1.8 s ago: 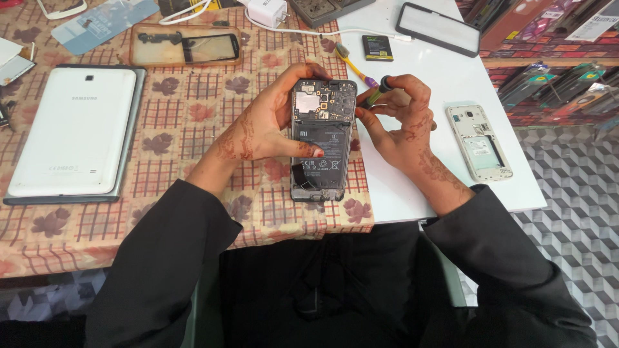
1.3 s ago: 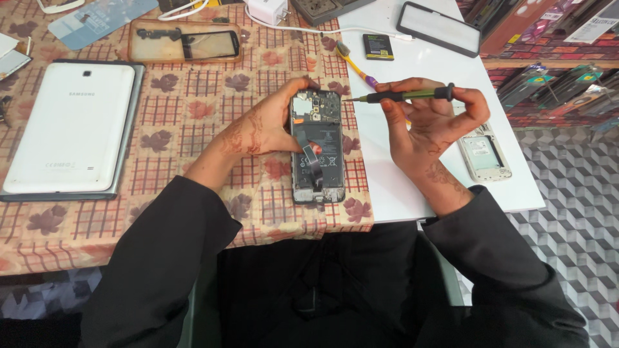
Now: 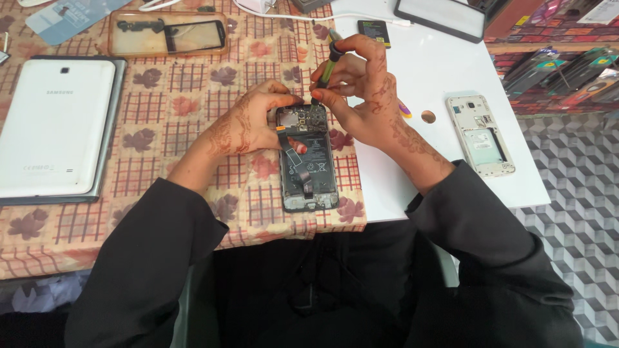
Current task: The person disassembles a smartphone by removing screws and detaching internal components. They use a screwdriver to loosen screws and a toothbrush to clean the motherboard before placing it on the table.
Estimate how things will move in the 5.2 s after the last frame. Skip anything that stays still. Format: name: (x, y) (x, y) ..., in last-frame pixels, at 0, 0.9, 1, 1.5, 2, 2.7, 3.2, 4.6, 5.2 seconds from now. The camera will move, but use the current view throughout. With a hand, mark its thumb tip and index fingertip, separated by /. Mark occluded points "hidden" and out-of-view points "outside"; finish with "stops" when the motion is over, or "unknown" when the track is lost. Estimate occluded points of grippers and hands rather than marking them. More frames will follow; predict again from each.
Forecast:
green and black screwdriver: (326, 75) (319, 81) (320, 76) (319, 74) (315, 79) (313, 80) (320, 75) (319, 78) (314, 80)
right hand: (318, 93)/(340, 46) (321, 97)/(333, 54) (320, 98)/(337, 54) (317, 96)/(337, 41) (308, 97)/(327, 31) (308, 108)/(324, 50) (317, 93)/(332, 29) (314, 100)/(330, 43) (308, 106)/(323, 53)

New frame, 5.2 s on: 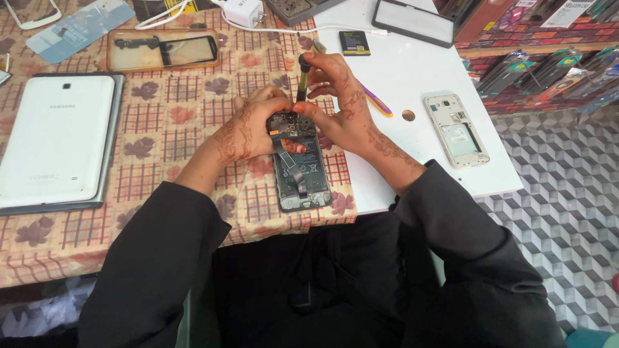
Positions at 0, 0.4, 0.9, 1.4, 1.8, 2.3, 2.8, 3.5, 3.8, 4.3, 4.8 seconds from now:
phone motherboard: (291, 125) (292, 123) (293, 124) (292, 125) (292, 125) (291, 125) (290, 125) (290, 124) (290, 123) (246, 70) (242, 68)
green and black screwdriver: (302, 85) (306, 85) (300, 85) (297, 84) (304, 79) (311, 76) (314, 75) (331, 67) (327, 71) (337, 57) (299, 103)
left hand: (301, 157)/(295, 113) (292, 140)/(296, 119) (294, 132)/(292, 123) (263, 119)/(259, 108) (263, 118)/(263, 104) (296, 160)/(292, 120) (296, 158)/(293, 120) (297, 157)/(293, 117) (295, 154)/(291, 115) (242, 67)/(229, 58) (231, 76)/(221, 57)
right hand: (298, 109)/(308, 59) (312, 97)/(320, 50) (309, 97)/(323, 50) (310, 93)/(321, 47) (314, 87)/(328, 41) (319, 84)/(337, 37) (318, 83)/(339, 38) (331, 71)/(361, 32) (333, 80)/(359, 29) (336, 69)/(346, 23) (309, 96)/(308, 82)

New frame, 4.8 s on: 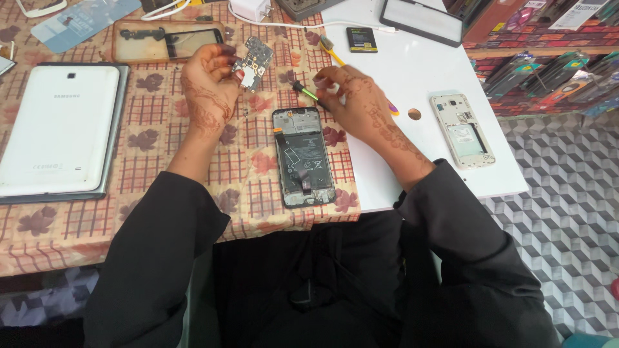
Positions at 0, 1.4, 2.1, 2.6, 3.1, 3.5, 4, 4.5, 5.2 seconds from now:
phone motherboard: (252, 64) (231, 74) stops
green and black screwdriver: (319, 100) (340, 109) stops
yellow and purple toothbrush: (345, 67) (317, 97) (345, 100) (314, 114) (318, 119) (316, 115) (324, 97) (364, 92) (365, 95)
left hand: (240, 71)/(232, 51) (296, 116)/(282, 81) (280, 168)/(278, 93) (281, 168)/(282, 105) (282, 168)/(283, 108) (282, 169)/(283, 107) (282, 169)/(275, 104) (281, 167)/(274, 106) (281, 169)/(269, 106)
right hand: (319, 94)/(318, 80) (324, 109)/(323, 81) (351, 108)/(348, 93) (325, 123)/(321, 110) (334, 127)/(330, 114) (329, 122)/(325, 111) (328, 102)/(325, 94) (366, 95)/(362, 84) (373, 96)/(369, 90)

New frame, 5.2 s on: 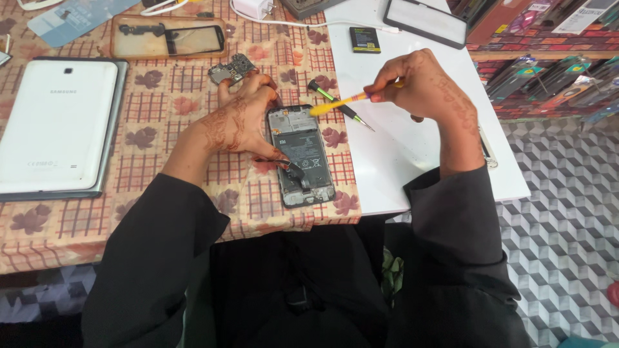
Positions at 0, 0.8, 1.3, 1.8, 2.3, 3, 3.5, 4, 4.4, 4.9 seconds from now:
yellow and purple toothbrush: (366, 95) (332, 96) (363, 93) (328, 114) (346, 109) (324, 101) (340, 112) (325, 103) (367, 94) (351, 99)
right hand: (374, 96)/(370, 90) (340, 96)/(335, 93) (379, 97)/(375, 89) (334, 117)/(329, 110) (351, 113)/(349, 103) (334, 101)/(327, 94) (349, 112)/(345, 106) (334, 103)/(332, 96) (379, 97)/(375, 88) (361, 98)/(353, 91)

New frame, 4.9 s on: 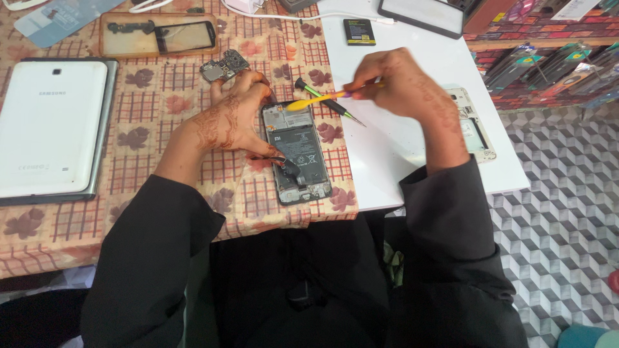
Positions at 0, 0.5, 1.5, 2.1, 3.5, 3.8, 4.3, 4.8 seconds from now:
opened black smartphone: (297, 153) (295, 153) (296, 152) (297, 153) (295, 155) (292, 154) (283, 107) (285, 66)
phone motherboard: (223, 66) (223, 66) (223, 66) (223, 66) (221, 68) (226, 64) (234, 61) (286, 118)
yellow and purple toothbrush: (343, 93) (333, 108) (346, 103) (347, 98) (309, 117) (291, 146) (304, 121) (334, 85)
left hand: (275, 165)/(265, 99) (274, 166)/(265, 99) (276, 164)/(265, 101) (276, 164)/(266, 99) (214, 71)/(208, 61) (221, 64)/(209, 53) (225, 55)/(210, 47) (264, 114)/(267, 104)
right hand: (354, 92)/(345, 85) (346, 108)/(339, 100) (354, 102)/(349, 96) (356, 96)/(350, 89) (316, 173)/(288, 120) (323, 211)/(277, 147) (295, 155)/(292, 118) (310, 108)/(326, 73)

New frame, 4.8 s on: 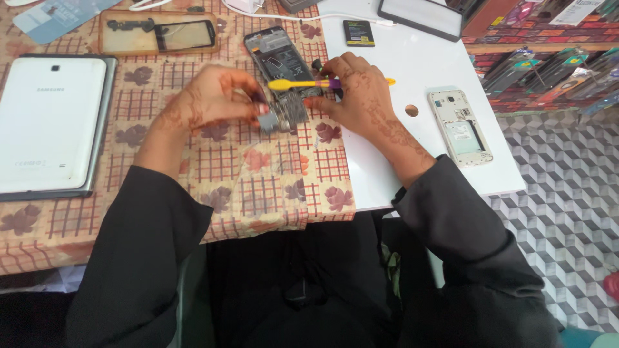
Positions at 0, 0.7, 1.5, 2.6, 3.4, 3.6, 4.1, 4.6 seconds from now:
phone motherboard: (282, 116) (289, 135) stops
yellow and purple toothbrush: (331, 83) (333, 66) (337, 101) (332, 125) (323, 124) (310, 125) (332, 122) (321, 124)
left hand: (261, 112)/(264, 101) (279, 114)/(279, 104) (275, 156)/(272, 129) (275, 155)/(269, 128) (267, 156)/(268, 127) (259, 167)/(269, 127) (263, 163)/(263, 134) (272, 146)/(261, 130)
right hand: (307, 106)/(323, 71) (334, 71)/(324, 60) (342, 107)/(331, 95) (340, 131)/(328, 119) (330, 130)/(319, 117) (318, 131)/(307, 120) (341, 125)/(332, 113) (328, 129)/(318, 117)

